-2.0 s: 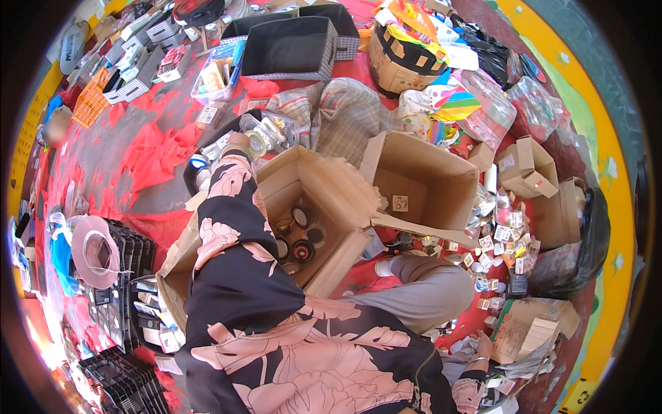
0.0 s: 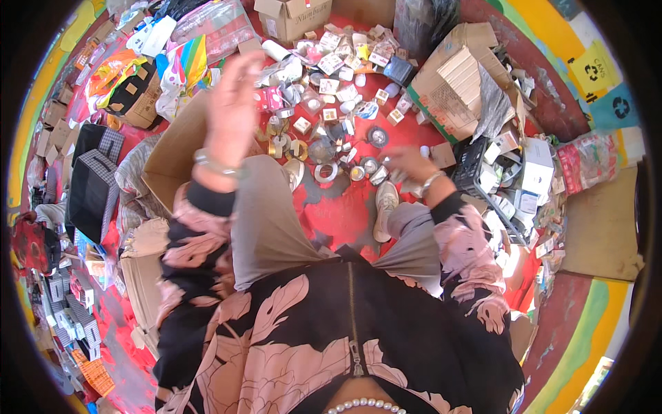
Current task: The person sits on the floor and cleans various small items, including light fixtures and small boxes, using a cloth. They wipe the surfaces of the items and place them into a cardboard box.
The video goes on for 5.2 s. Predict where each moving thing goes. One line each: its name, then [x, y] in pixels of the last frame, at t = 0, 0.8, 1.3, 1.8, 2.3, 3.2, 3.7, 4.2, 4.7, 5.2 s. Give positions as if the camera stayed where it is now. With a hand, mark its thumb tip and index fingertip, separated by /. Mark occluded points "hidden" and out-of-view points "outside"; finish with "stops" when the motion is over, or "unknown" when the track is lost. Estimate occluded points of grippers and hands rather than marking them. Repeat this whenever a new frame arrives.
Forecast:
pink night light in blister pack: [308, 52] [308, 52] [308, 52] [308, 52] [308, 52] [308, 52] [308, 52] [314, 55] [322, 63] [379, 25]
grayish-white cleaning cloth: hidden hidden hidden hidden hidden [380, 146] [380, 109] [397, 85] [405, 97] [436, 72]
left hand: [244, 73]/[254, 63] [274, 74]/[289, 71] [299, 42]/[302, 45] [312, 53]/[311, 54] [310, 51]/[306, 53] [287, 29]/[290, 38] [309, 55]/[305, 53] [321, 59]/[309, 52] [326, 58]/[323, 58] [356, 17]/[371, 17]
right hand: [383, 171]/[377, 164] [357, 258]/[359, 257] [374, 221]/[375, 223] [350, 237]/[352, 234] [355, 209]/[357, 203] [374, 141]/[374, 138] [392, 119]/[388, 112] [399, 93]/[393, 86] [401, 88]/[396, 89] [446, 65]/[441, 56]

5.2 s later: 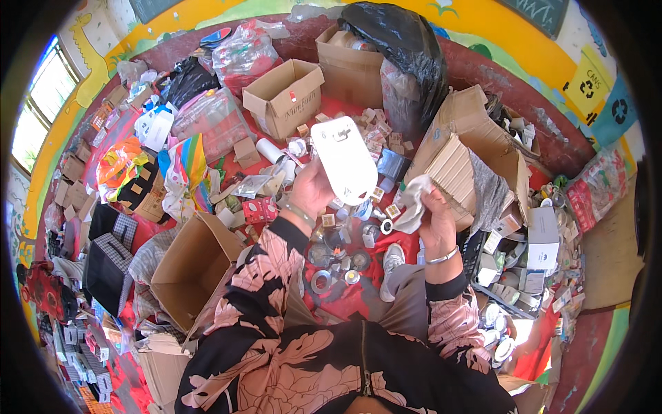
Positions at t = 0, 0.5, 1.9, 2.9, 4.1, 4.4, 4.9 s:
pink night light in blister pack: [343, 159] [333, 158] [335, 159] [359, 218] [333, 164] [362, 149] [349, 166]
grayish-white cleaning cloth: [413, 203] [357, 152] [358, 176] [366, 177] [340, 182] [385, 170] [379, 173]
left hand: [316, 156]/[337, 144] [313, 162]/[334, 153] [313, 158]/[329, 149] [346, 197]/[367, 197] [317, 164]/[334, 160] [320, 159]/[331, 155] [327, 160]/[341, 159]
right hand: [424, 192]/[419, 180] [339, 182]/[341, 154] [361, 179]/[368, 152] [367, 178]/[356, 161] [338, 192]/[338, 164] [383, 167]/[380, 158] [376, 173]/[371, 170]

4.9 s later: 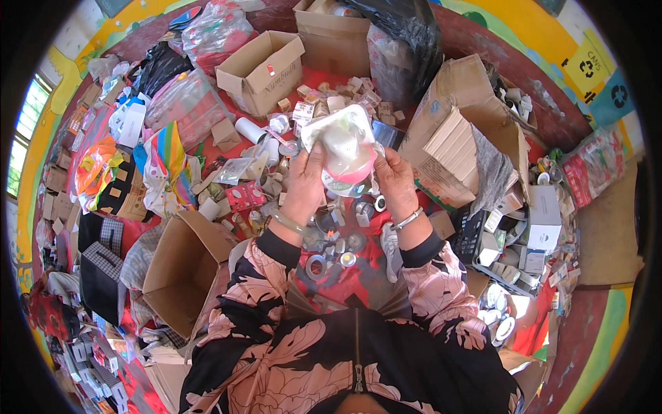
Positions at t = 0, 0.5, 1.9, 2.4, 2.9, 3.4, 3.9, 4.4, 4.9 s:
pink night light in blister pack: [342, 148] [361, 200] [344, 143] [362, 177] [362, 184] [351, 163] [336, 148] [343, 168] [321, 154]
grayish-white cleaning cloth: [376, 153] [388, 190] [378, 159] [386, 172] [436, 135] [358, 154] [335, 165] [358, 146] [339, 157]
left hand: [317, 143]/[332, 139] [350, 187]/[343, 189] [314, 144]/[334, 137] [346, 172]/[354, 173] [345, 172]/[355, 175] [337, 162]/[338, 159] [314, 149]/[329, 148] [319, 155]/[333, 154] [300, 150]/[315, 144]
right hand: [374, 153]/[368, 149] [378, 182]/[377, 178] [372, 158]/[371, 158] [375, 160]/[383, 158] [435, 133]/[442, 126] [367, 171]/[359, 155] [355, 188]/[343, 177] [362, 156]/[358, 140] [349, 172]/[344, 156]

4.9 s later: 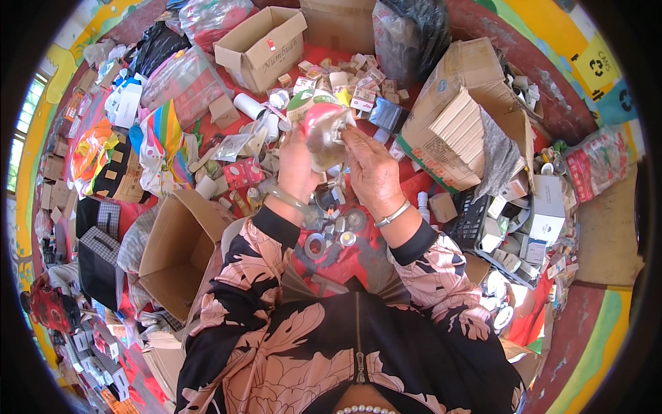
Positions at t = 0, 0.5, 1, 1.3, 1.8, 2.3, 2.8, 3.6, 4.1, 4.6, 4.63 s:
pink night light in blister pack: [323, 128] [321, 130] [303, 121] [326, 128] [303, 125] [326, 126] [346, 121] [383, 134] [373, 145] [361, 139] [361, 139]
grayish-white cleaning cloth: [342, 131] [326, 141] [363, 136] [348, 123] [323, 158] [345, 135] [365, 130] [364, 154] [363, 170] [365, 168] [390, 155]
left hand: [301, 124]/[317, 119] [303, 131]/[316, 126] [281, 117]/[295, 106] [308, 124]/[324, 115] [282, 124]/[298, 114] [304, 125]/[319, 113] [349, 148]/[332, 109] [349, 169]/[363, 147] [345, 173]/[363, 149] [339, 161]/[350, 137] [336, 160]/[347, 135]
right hand: [352, 147]/[347, 131] [324, 178]/[316, 158] [379, 141]/[371, 128] [360, 135]/[355, 111] [336, 158]/[334, 140] [338, 140]/[348, 123] [359, 128]/[365, 118] [359, 154]/[355, 150] [366, 150]/[362, 145] [383, 151]/[379, 148] [404, 138]/[399, 135]

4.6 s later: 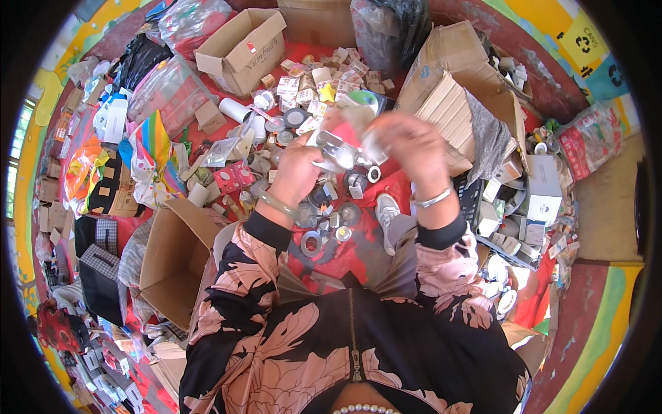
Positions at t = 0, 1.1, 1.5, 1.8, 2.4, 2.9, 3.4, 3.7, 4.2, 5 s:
pink night light in blister pack: [344, 132] [354, 127] [353, 115] [347, 116] [327, 117] [327, 120] [331, 124] [332, 128] [354, 169] [347, 137]
grayish-white cleaning cloth: [373, 146] hidden hidden hidden [426, 105] [341, 125] [334, 131] [346, 129] [347, 136] [369, 114]
left hand: [321, 156]/[331, 130] [322, 152]/[341, 124] [330, 131]/[303, 106] [321, 130]/[337, 117] [286, 117]/[309, 103] [281, 118]/[314, 102] [284, 119]/[316, 108] [285, 116]/[321, 107] [332, 137]/[355, 137] [311, 117]/[341, 113]
right hand: [386, 128]/[381, 125] [370, 119]/[357, 117] [379, 115]/[370, 101] [374, 116]/[366, 102] [447, 103]/[435, 93] [332, 134]/[352, 97] [331, 138]/[337, 100] [352, 129]/[345, 97] [350, 138]/[339, 115] [375, 120]/[375, 109]

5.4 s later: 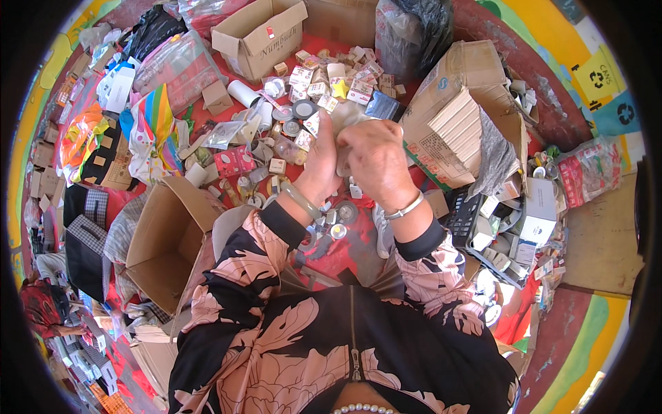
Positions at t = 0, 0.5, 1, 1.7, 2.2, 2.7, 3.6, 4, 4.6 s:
pink night light in blister pack: [354, 126] [334, 112] [348, 119] [348, 147] [356, 162] [342, 123] [348, 117] [379, 106] [346, 135]
grayish-white cleaning cloth: [346, 157] [330, 160] [342, 129] [352, 134] [351, 148] [375, 126] [422, 120] [413, 139] [409, 114]
left hand: [323, 111]/[358, 119] [281, 94]/[324, 87] [303, 102]/[341, 100] [362, 154]/[360, 119] [355, 173]/[365, 141] [341, 130]/[343, 111] [333, 121]/[337, 105] [323, 119]/[338, 100] [349, 144]/[346, 113]
right hand: [360, 147]/[347, 142] [342, 177]/[334, 175] [353, 131]/[360, 98] [366, 142]/[350, 112] [368, 149]/[348, 131] [381, 129]/[387, 99] [421, 117]/[421, 108] [404, 121]/[404, 112] [423, 122]/[414, 100]

